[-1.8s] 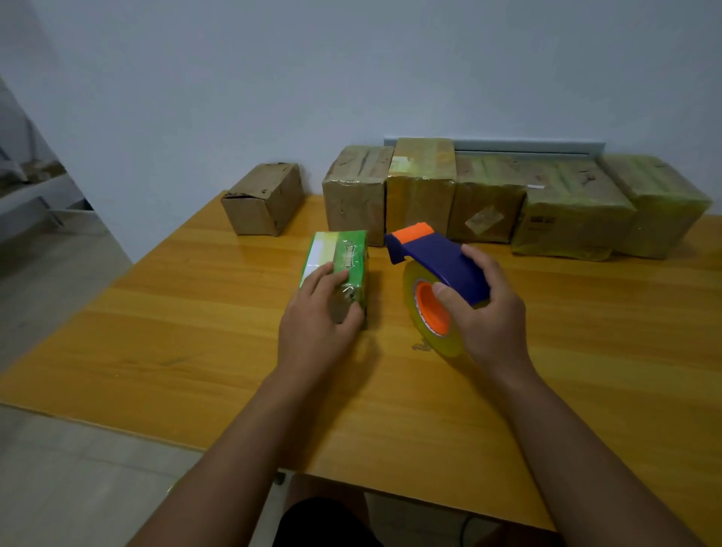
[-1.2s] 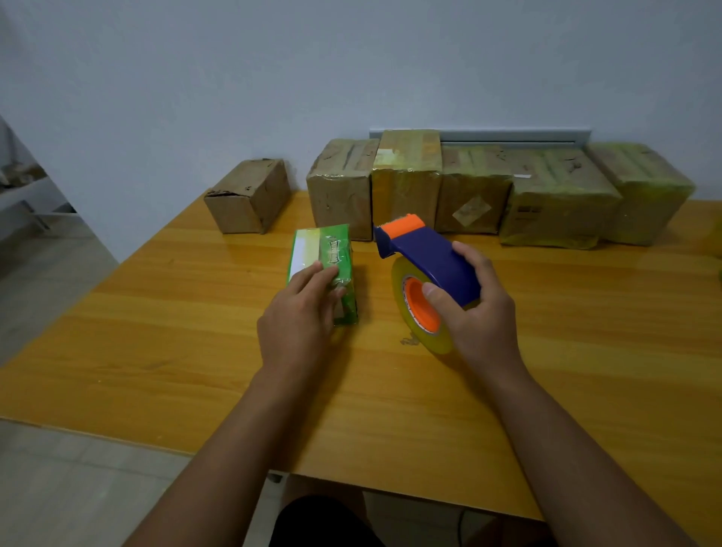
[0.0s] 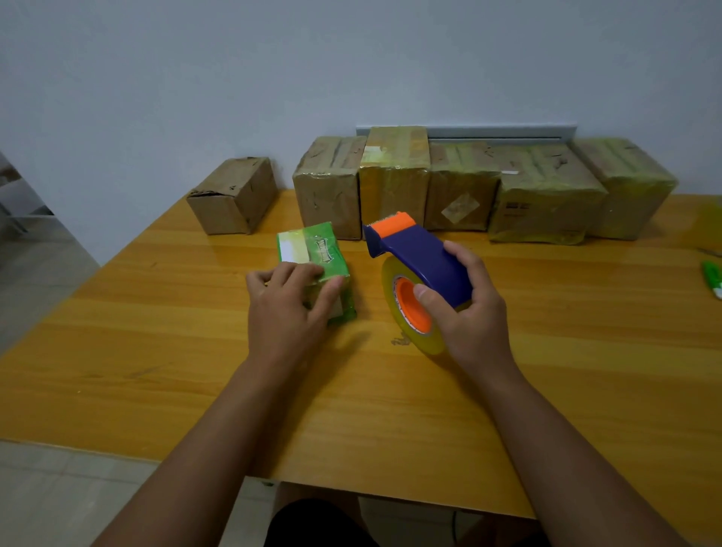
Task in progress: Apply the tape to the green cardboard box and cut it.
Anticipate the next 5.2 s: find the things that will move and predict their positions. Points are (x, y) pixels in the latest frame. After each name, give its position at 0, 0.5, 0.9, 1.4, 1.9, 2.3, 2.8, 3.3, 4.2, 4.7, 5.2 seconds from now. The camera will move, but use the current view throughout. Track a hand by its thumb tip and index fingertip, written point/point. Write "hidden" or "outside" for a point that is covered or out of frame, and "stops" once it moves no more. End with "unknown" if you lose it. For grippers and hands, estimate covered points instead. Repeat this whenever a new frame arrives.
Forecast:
left hand: (338, 278)/(322, 270) (328, 287)/(317, 266) (327, 288)/(323, 268) (335, 286)/(322, 270) (314, 300)/(320, 267) (320, 304)/(322, 266) (326, 292)/(323, 272) (335, 293)/(321, 275) (332, 296)/(330, 272) (351, 278)/(333, 276) (341, 277)/(329, 272)

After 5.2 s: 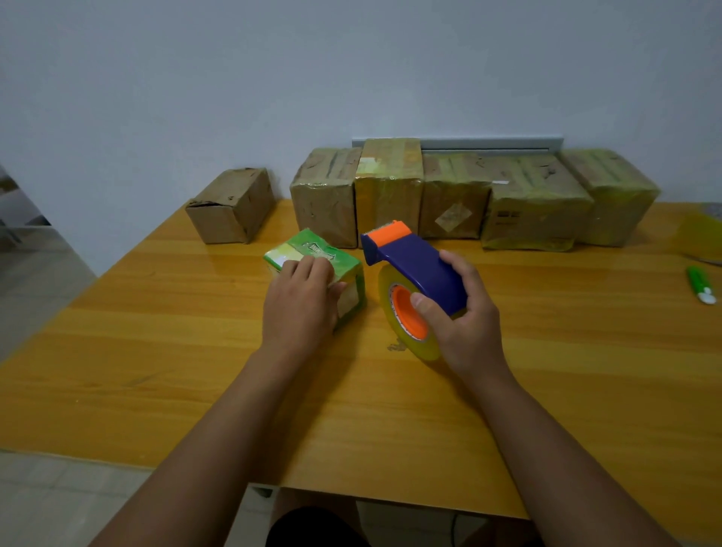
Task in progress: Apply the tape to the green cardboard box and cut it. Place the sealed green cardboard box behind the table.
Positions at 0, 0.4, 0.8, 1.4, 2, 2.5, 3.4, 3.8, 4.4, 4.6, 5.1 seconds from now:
small green box: (317, 270) (296, 266) (263, 239) (276, 199) stops
small worn brown cardboard box: (230, 206) (230, 206) (230, 206) (230, 206) (224, 203) (197, 253) (376, 330) (364, 328) (393, 346) stops
blue and orange tape dispenser with tape roll: (414, 288) (401, 286) (354, 261) (346, 254) (344, 255) (349, 260) (513, 310) (527, 317) (531, 315) (510, 309) (498, 314)
left hand: (337, 285)/(326, 280) (298, 288)/(289, 270) (263, 265)/(261, 236) (283, 234)/(274, 191) (238, 216)/(233, 200) (213, 270)/(208, 248) (391, 354)/(383, 316) (344, 336)/(358, 286) (388, 241)/(398, 281) (394, 224)/(425, 264) (392, 245)/(420, 260)
right hand: (416, 296)/(442, 249) (397, 292)/(426, 247) (346, 260)/(377, 225) (342, 255)/(367, 221) (341, 254)/(370, 220) (342, 258)/(371, 224) (543, 302)/(547, 253) (553, 306)/(557, 256) (583, 300)/(554, 231) (563, 295)/(535, 228) (565, 298)/(520, 236)

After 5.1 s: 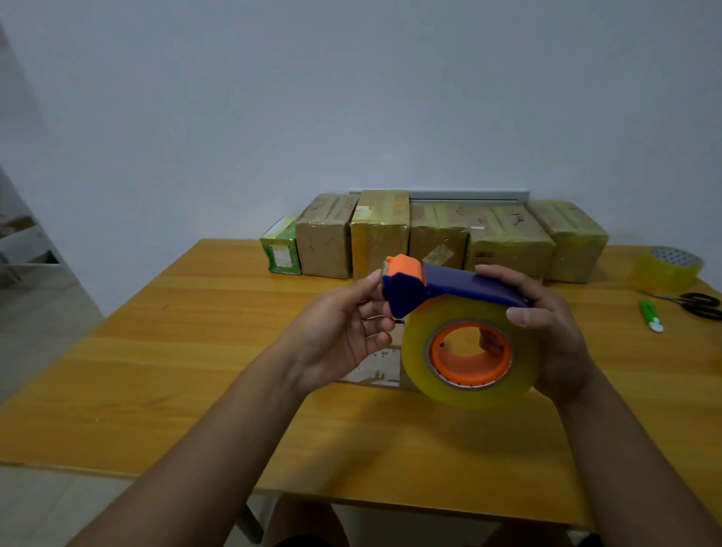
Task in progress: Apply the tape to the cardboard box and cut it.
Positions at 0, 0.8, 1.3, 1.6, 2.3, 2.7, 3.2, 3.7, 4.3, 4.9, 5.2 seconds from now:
small worn brown cardboard box: (376, 356) (376, 356) (376, 356) (376, 356) (376, 356) (376, 356) (372, 331) (357, 332) (344, 327) (346, 332) (341, 333)
blue and orange tape dispenser with tape roll: (465, 330) (467, 333) (491, 332) (491, 322) (487, 319) (479, 324) (474, 322) (450, 335) (427, 345) (453, 364) (458, 365)
left hand: (382, 277)/(404, 289) (386, 308)/(395, 318) (315, 273)/(318, 288) (322, 284)/(325, 298) (299, 296)/(302, 304) (296, 298)/(296, 310) (295, 303)/(295, 313) (328, 297)/(301, 286) (341, 304)/(347, 290) stops
right hand: (512, 316)/(479, 270) (501, 323)/(477, 272) (516, 332)/(489, 275) (509, 315)/(488, 268) (502, 308)/(478, 276) (496, 313)/(469, 280) (490, 310)/(465, 278) (462, 325)/(447, 289) (431, 342)/(434, 300) (451, 356)/(452, 316) (461, 367)/(458, 318)

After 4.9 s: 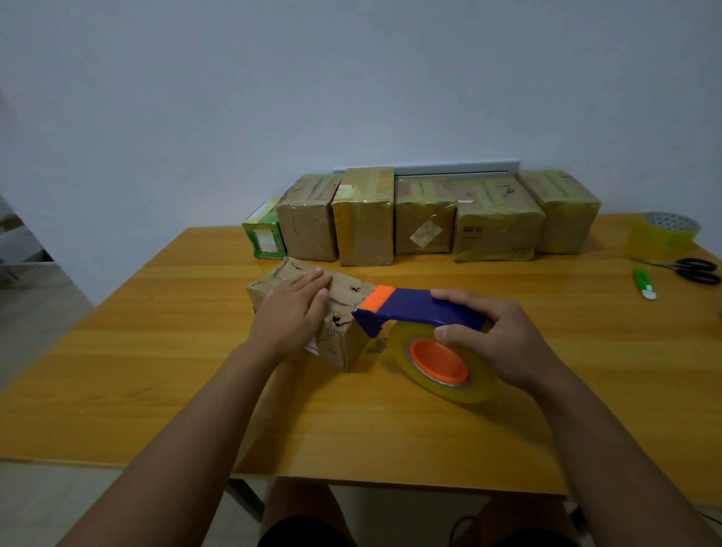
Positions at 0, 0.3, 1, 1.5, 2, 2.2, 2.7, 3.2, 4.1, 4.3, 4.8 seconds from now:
small worn brown cardboard box: (315, 312) (314, 313) (311, 311) (312, 308) (317, 298) (320, 295) (325, 295) (334, 300) (328, 304) stops
blue and orange tape dispenser with tape roll: (432, 341) (435, 341) (434, 346) (430, 355) (431, 330) (424, 328) (423, 327) (435, 313) (402, 329) stops
left hand: (324, 288)/(329, 271) (325, 289)/(328, 269) (360, 303)/(371, 282) (362, 306)/(368, 282) (330, 315)/(337, 295) (322, 324)/(332, 298) (330, 311)/(331, 310) (321, 326)/(329, 307) (324, 276)/(337, 300) (316, 284)/(332, 300) (316, 278)/(329, 295)
right hand: (430, 332)/(430, 291) (438, 343)/(436, 293) (426, 328)/(416, 296) (406, 321)/(400, 304) (432, 307)/(437, 276) (425, 305)/(432, 273) (424, 308)/(432, 274) (454, 301)/(457, 266) (431, 322)/(414, 272) (430, 324)/(411, 274) (432, 329)/(415, 280)

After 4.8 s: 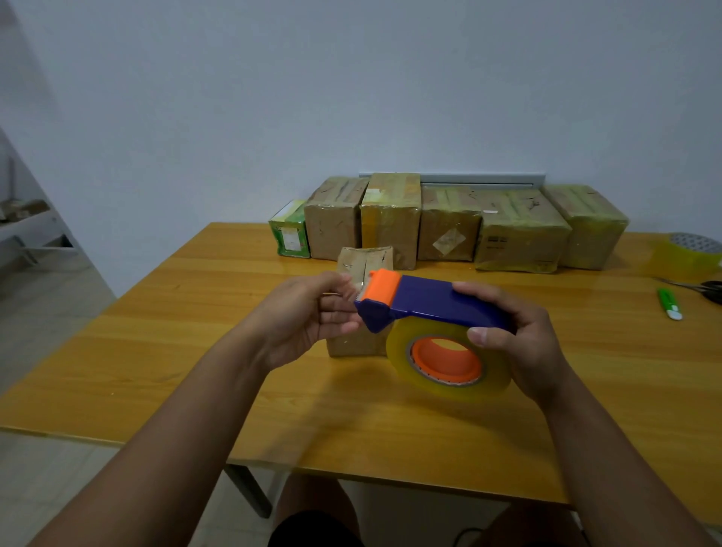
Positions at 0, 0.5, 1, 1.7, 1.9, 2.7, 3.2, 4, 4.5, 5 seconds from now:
small worn brown cardboard box: (361, 303) (361, 303) (361, 303) (361, 303) (361, 303) (361, 303) (359, 300) (352, 294) (354, 289) (360, 287)
blue and orange tape dispenser with tape roll: (441, 334) (441, 333) (439, 333) (447, 330) (458, 324) (455, 312) (450, 318) (420, 323) (422, 322) (458, 334)
left hand: (355, 277)/(364, 295) (358, 288)/(363, 299) (362, 301)/(367, 300) (314, 283)/(307, 267) (313, 283)/(304, 269) (310, 303)/(299, 296) (341, 327)/(325, 290) (320, 325)/(327, 289) (358, 316)/(356, 297) (353, 315)/(357, 294)
right hand: (471, 333)/(455, 284) (471, 336)/(458, 285) (467, 338)/(454, 286) (478, 341)/(462, 288) (487, 326)/(470, 279) (470, 304)/(446, 272) (472, 317)/(445, 279) (435, 320)/(424, 281) (434, 319)/(423, 281) (448, 324)/(436, 295)

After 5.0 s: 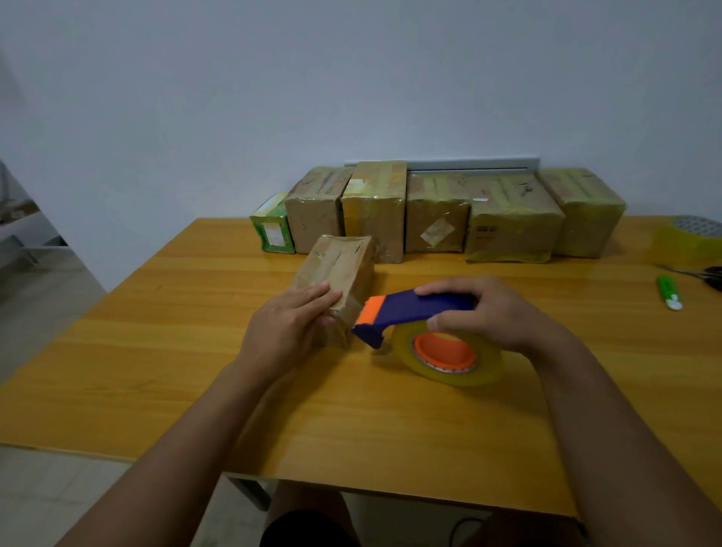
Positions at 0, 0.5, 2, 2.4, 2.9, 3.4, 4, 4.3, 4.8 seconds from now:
small worn brown cardboard box: (333, 288) (318, 288) (312, 288) (312, 285) (311, 289) (310, 295) (309, 298) (310, 298) (301, 295)
blue and orange tape dispenser with tape roll: (435, 335) (420, 332) (403, 304) stops
left hand: (329, 315)/(335, 292) (325, 308)/(331, 282) (339, 300)/(335, 288) (337, 302)/(329, 280) (321, 308)/(317, 308) (318, 314)/(311, 312) (306, 318)/(300, 318) (253, 326)/(281, 304) (278, 307)/(293, 284)
right hand: (424, 325)/(413, 294) (401, 295)/(401, 282) (407, 304)/(426, 267) (409, 305)/(428, 267) (409, 306)/(428, 268) (410, 307)/(429, 269) (412, 309)/(431, 270) (415, 308)/(432, 269) (419, 306)/(437, 268)

